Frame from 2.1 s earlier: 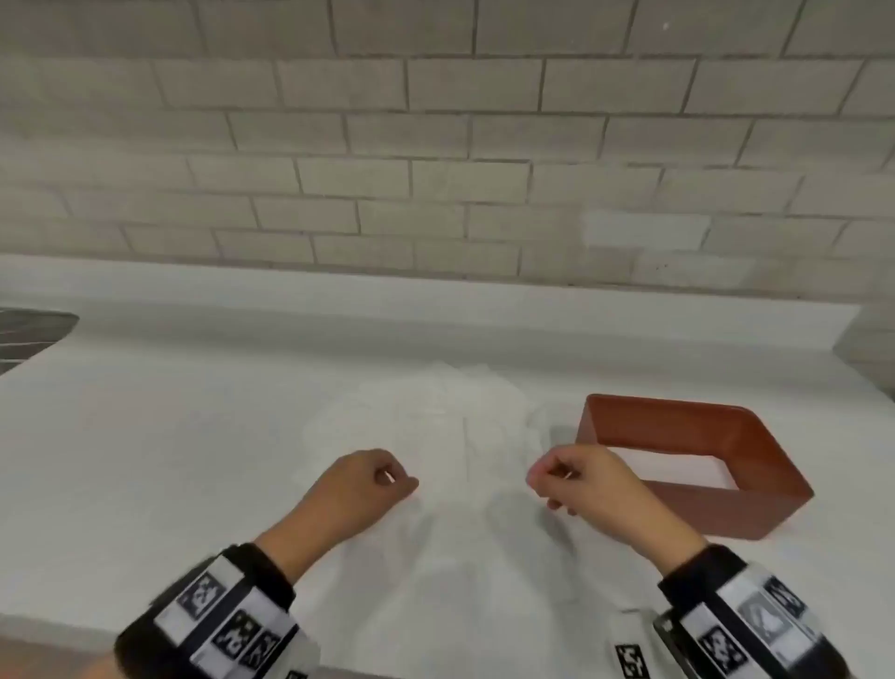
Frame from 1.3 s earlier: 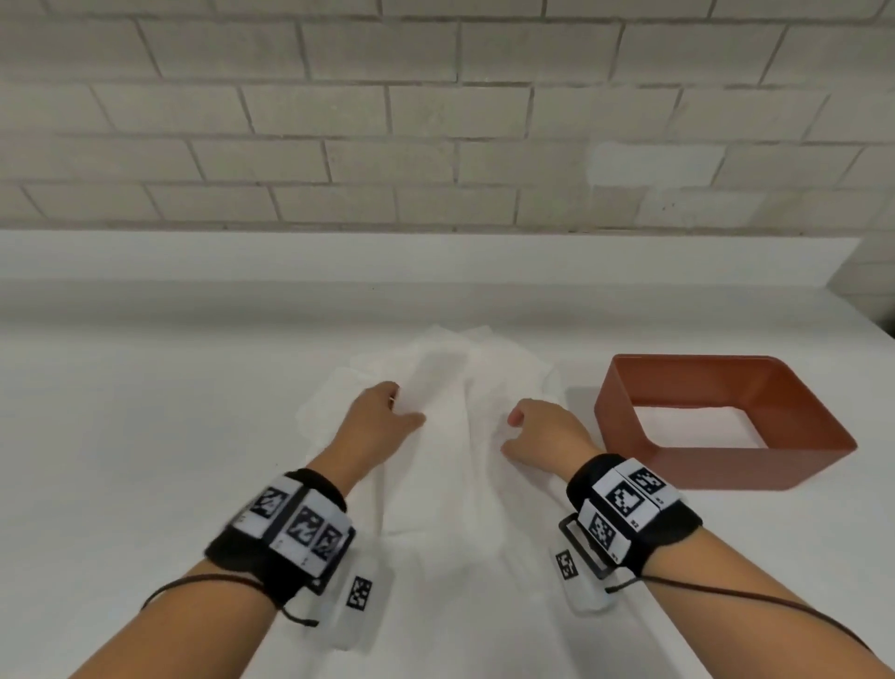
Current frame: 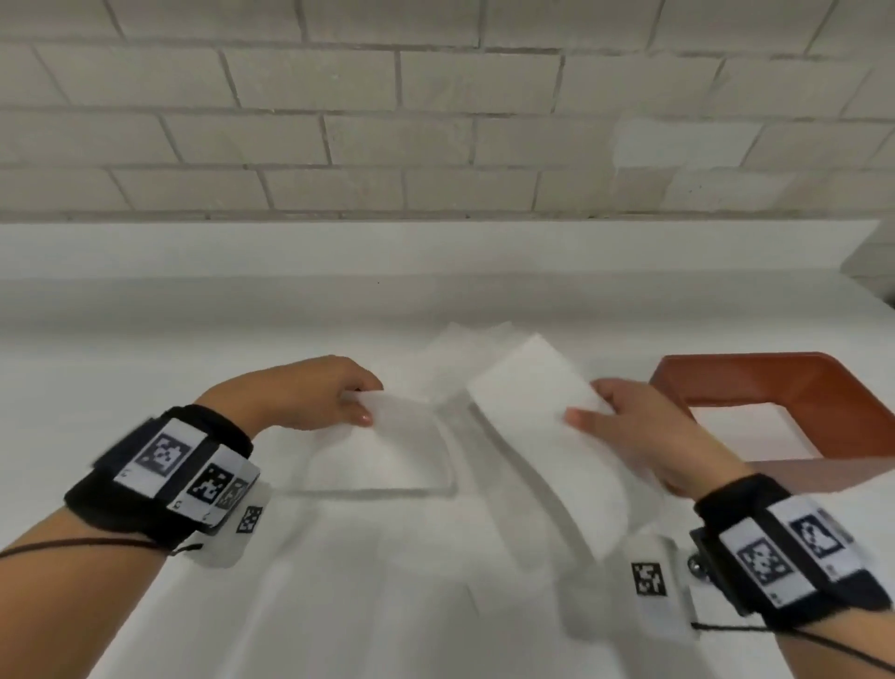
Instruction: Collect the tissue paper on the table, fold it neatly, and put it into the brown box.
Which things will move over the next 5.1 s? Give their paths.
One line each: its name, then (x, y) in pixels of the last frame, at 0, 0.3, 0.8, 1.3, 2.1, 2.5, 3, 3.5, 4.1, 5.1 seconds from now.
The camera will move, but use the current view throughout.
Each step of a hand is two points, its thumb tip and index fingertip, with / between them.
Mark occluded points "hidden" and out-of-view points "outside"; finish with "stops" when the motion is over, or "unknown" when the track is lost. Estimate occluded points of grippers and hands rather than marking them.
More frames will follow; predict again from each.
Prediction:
stack of white tissues: (548, 437) (533, 461) (547, 461) (542, 448) (669, 372) (576, 362) (341, 345) (350, 354) (477, 361) outside
left hand: (370, 418)/(370, 422) (431, 451)/(444, 429) (432, 453)/(437, 420) (397, 402)/(400, 382) (507, 388)/(474, 362) (403, 311)/(390, 298) (324, 336)/(308, 313) (332, 344)/(323, 326) (330, 329)/(324, 308) (857, 293)/(838, 274)
right hand: (564, 415)/(572, 409) (547, 461)/(570, 423) (548, 463)/(579, 427) (552, 452)/(574, 418) (661, 358)/(662, 356) (564, 345)/(563, 340) (458, 400)/(489, 379) (459, 404)/(483, 377) (496, 357)/(497, 340) (872, 308)/(873, 282)

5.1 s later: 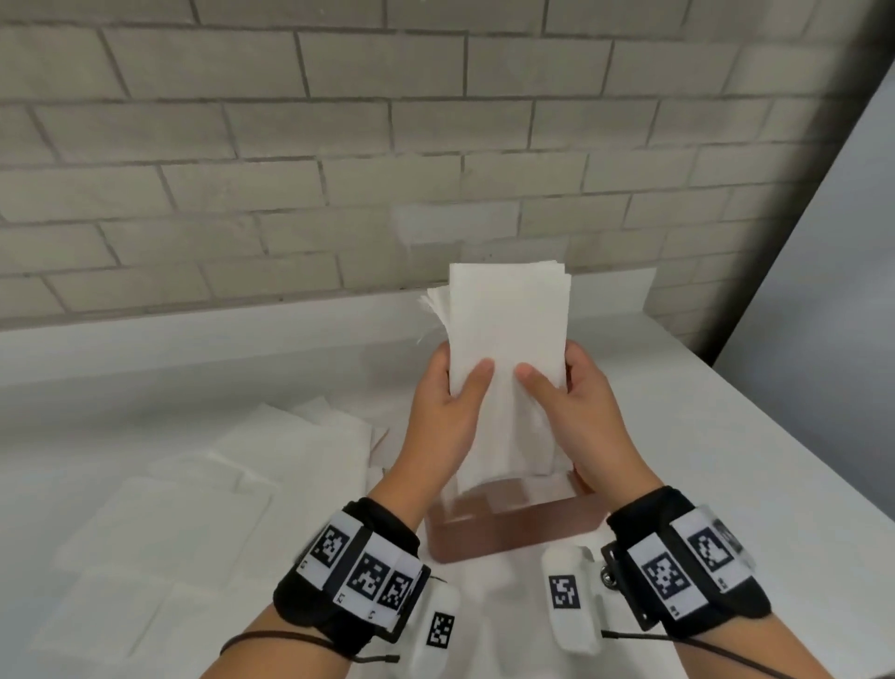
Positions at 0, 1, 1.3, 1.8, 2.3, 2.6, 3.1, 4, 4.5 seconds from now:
stack of white tissues: (506, 364) (505, 394) (513, 402) (505, 404) (498, 400) (512, 400) (507, 409) (503, 396) (517, 394)
left hand: (490, 353)/(487, 336) (490, 386)/(475, 354) (489, 387)/(460, 346) (487, 377)/(444, 340) (491, 383)/(458, 342) (499, 391)/(472, 334) (499, 387)/(464, 339) (498, 372)/(490, 355) (512, 398)/(478, 354)
right hand: (523, 362)/(533, 338) (512, 395)/(529, 361) (524, 397)/(538, 358) (517, 390)/(531, 343) (516, 391)/(544, 340) (522, 390)/(542, 344) (519, 385)/(545, 333) (518, 393)/(509, 383) (514, 402)/(524, 376)

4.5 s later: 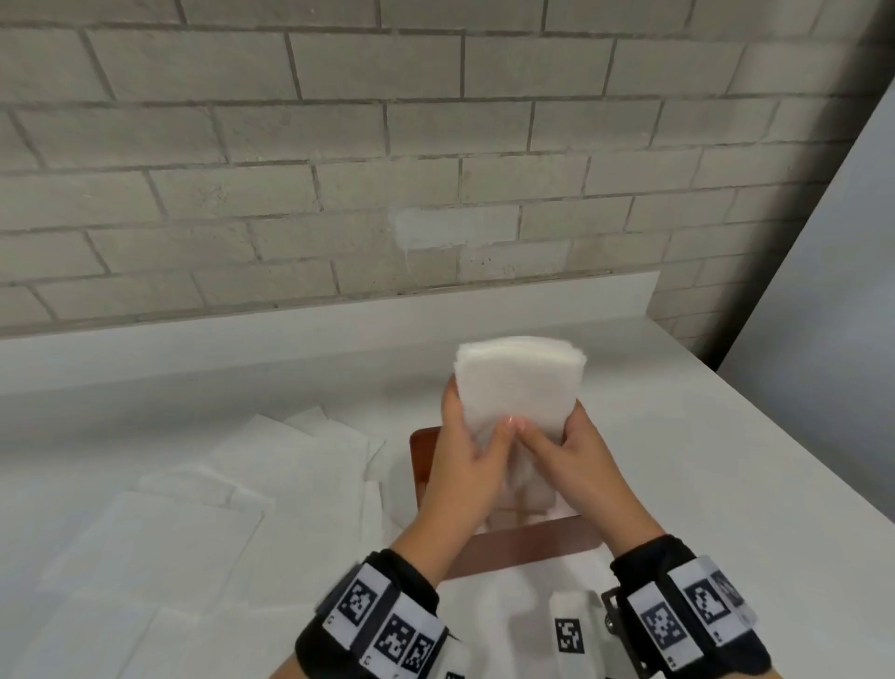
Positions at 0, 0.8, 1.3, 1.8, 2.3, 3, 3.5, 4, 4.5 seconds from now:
stack of white tissues: (517, 409) (510, 415) (495, 423) (509, 424) (504, 421) (509, 428) (519, 432) (533, 432) (504, 474)
left hand: (512, 414)/(476, 367) (499, 394)/(465, 347) (492, 395)/(456, 358) (496, 392)/(471, 358) (482, 399)/(472, 391) (489, 422)/(470, 405) (483, 428)/(477, 415) (492, 410)/(494, 395) (239, 474)/(239, 482)
right hand: (514, 418)/(524, 389) (523, 415)/(531, 366) (520, 425)/(531, 357) (515, 408)/(535, 357) (509, 412)/(524, 376) (516, 420)/(525, 385) (538, 398)/(553, 356) (561, 407)/(557, 392) (541, 461)/(541, 450)

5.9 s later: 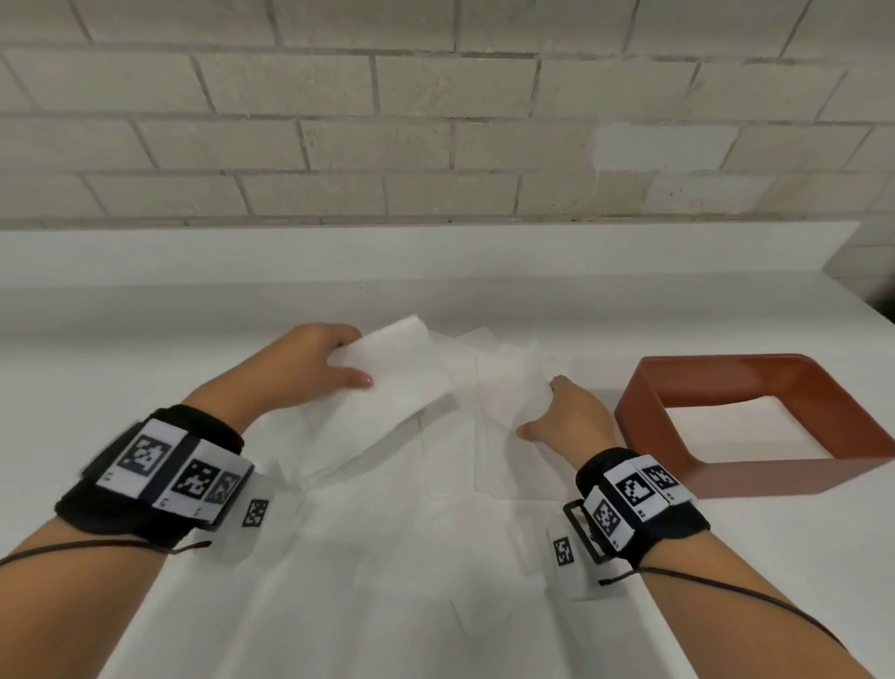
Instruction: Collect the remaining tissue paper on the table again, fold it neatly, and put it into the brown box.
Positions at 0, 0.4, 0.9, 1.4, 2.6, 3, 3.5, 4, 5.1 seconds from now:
stack of white tissues: (385, 395) (528, 384) (427, 391) (433, 429) (541, 428) (513, 355) (437, 351) (397, 370) (426, 445)
left hand: (376, 378)/(366, 367) (381, 426)/(363, 414) (349, 367)/(340, 370) (423, 440)/(428, 435) (509, 433)/(503, 422) (468, 349)/(471, 343) (390, 341)/(374, 329) (364, 361)/(357, 361) (363, 435)/(337, 427)
right hand: (517, 425)/(548, 396) (542, 364)/(540, 363) (473, 367)/(478, 369) (464, 367)/(465, 357) (601, 513)/(599, 508) (573, 538)/(501, 493) (505, 541)/(465, 492) (498, 541)/(479, 498) (491, 416)/(468, 413)

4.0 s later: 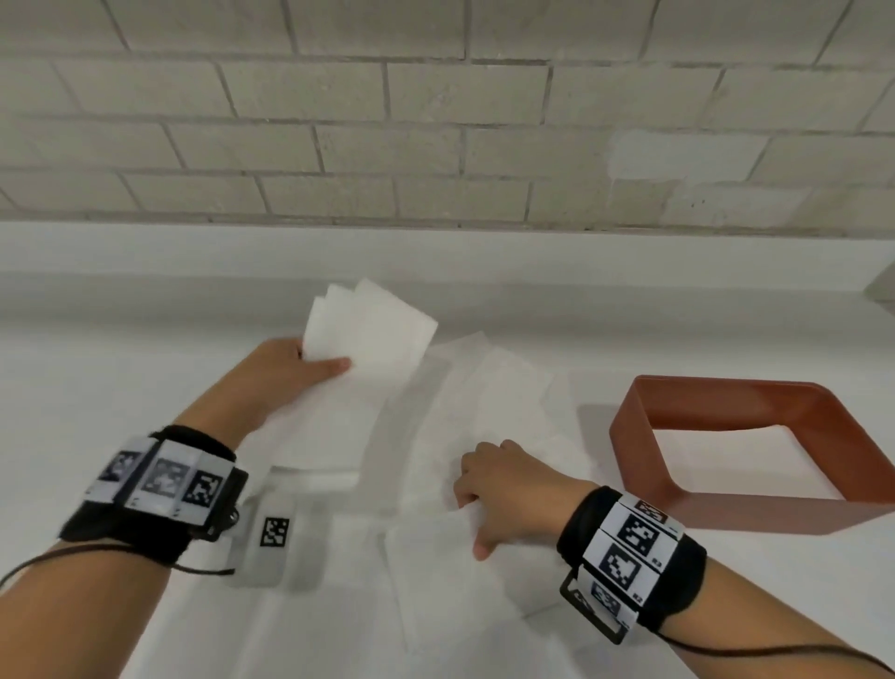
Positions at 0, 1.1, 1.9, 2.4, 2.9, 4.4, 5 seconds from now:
stack of white tissues: (357, 375) (404, 453) (395, 435) (449, 327) (751, 344) (804, 363) (797, 369)
left hand: (351, 362)/(346, 361) (350, 433)/(328, 423) (316, 408)/(317, 401) (370, 325)/(369, 327) (731, 304)/(737, 319) (789, 345)/(805, 338) (774, 344)/(807, 348)
right hand: (469, 550)/(457, 505) (480, 424)/(458, 419) (476, 413)/(470, 421) (531, 312)/(526, 288) (789, 321)/(795, 298) (835, 352)/(843, 338) (817, 369)/(842, 347)

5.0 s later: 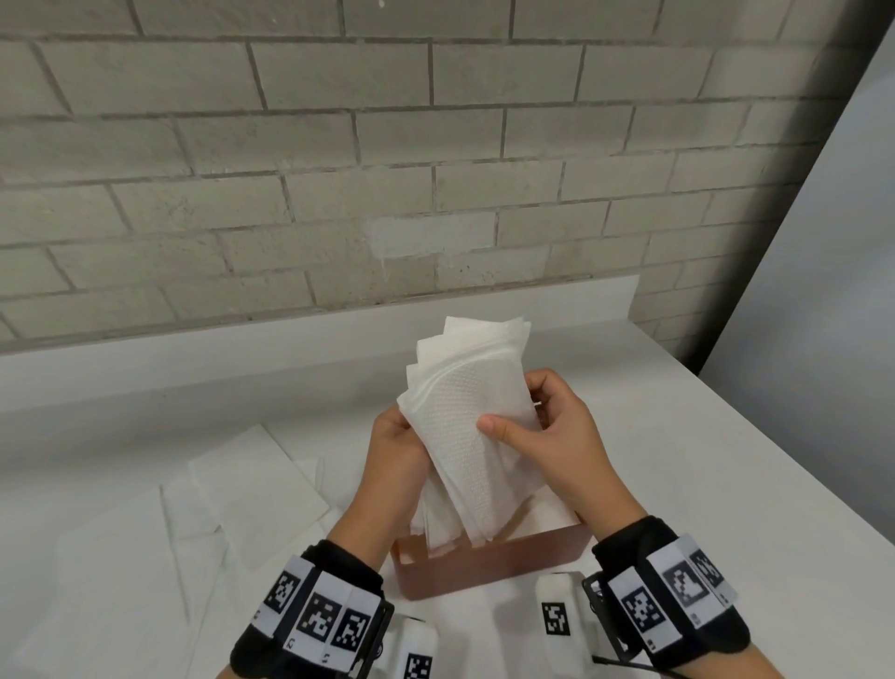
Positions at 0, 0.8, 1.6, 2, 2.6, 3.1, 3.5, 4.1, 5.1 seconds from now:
stack of white tissues: (468, 423) (476, 430) (470, 429) (468, 430) (459, 422) (452, 424) (454, 435) (459, 441) (470, 435)
left hand: (452, 402)/(462, 404) (434, 397)/(447, 394) (417, 390)/(432, 389) (432, 401)/(439, 391) (416, 391)/(441, 387) (411, 394)/(429, 391) (438, 389)/(433, 388) (453, 379)/(451, 408) (420, 386)/(442, 390)
right hand: (482, 419)/(506, 394) (502, 396)/(508, 387) (495, 414)/(499, 387) (482, 405)/(494, 375) (485, 415)/(493, 398) (471, 425)/(479, 417) (457, 445)/(474, 437) (462, 450)/(461, 425) (508, 419)/(503, 398)

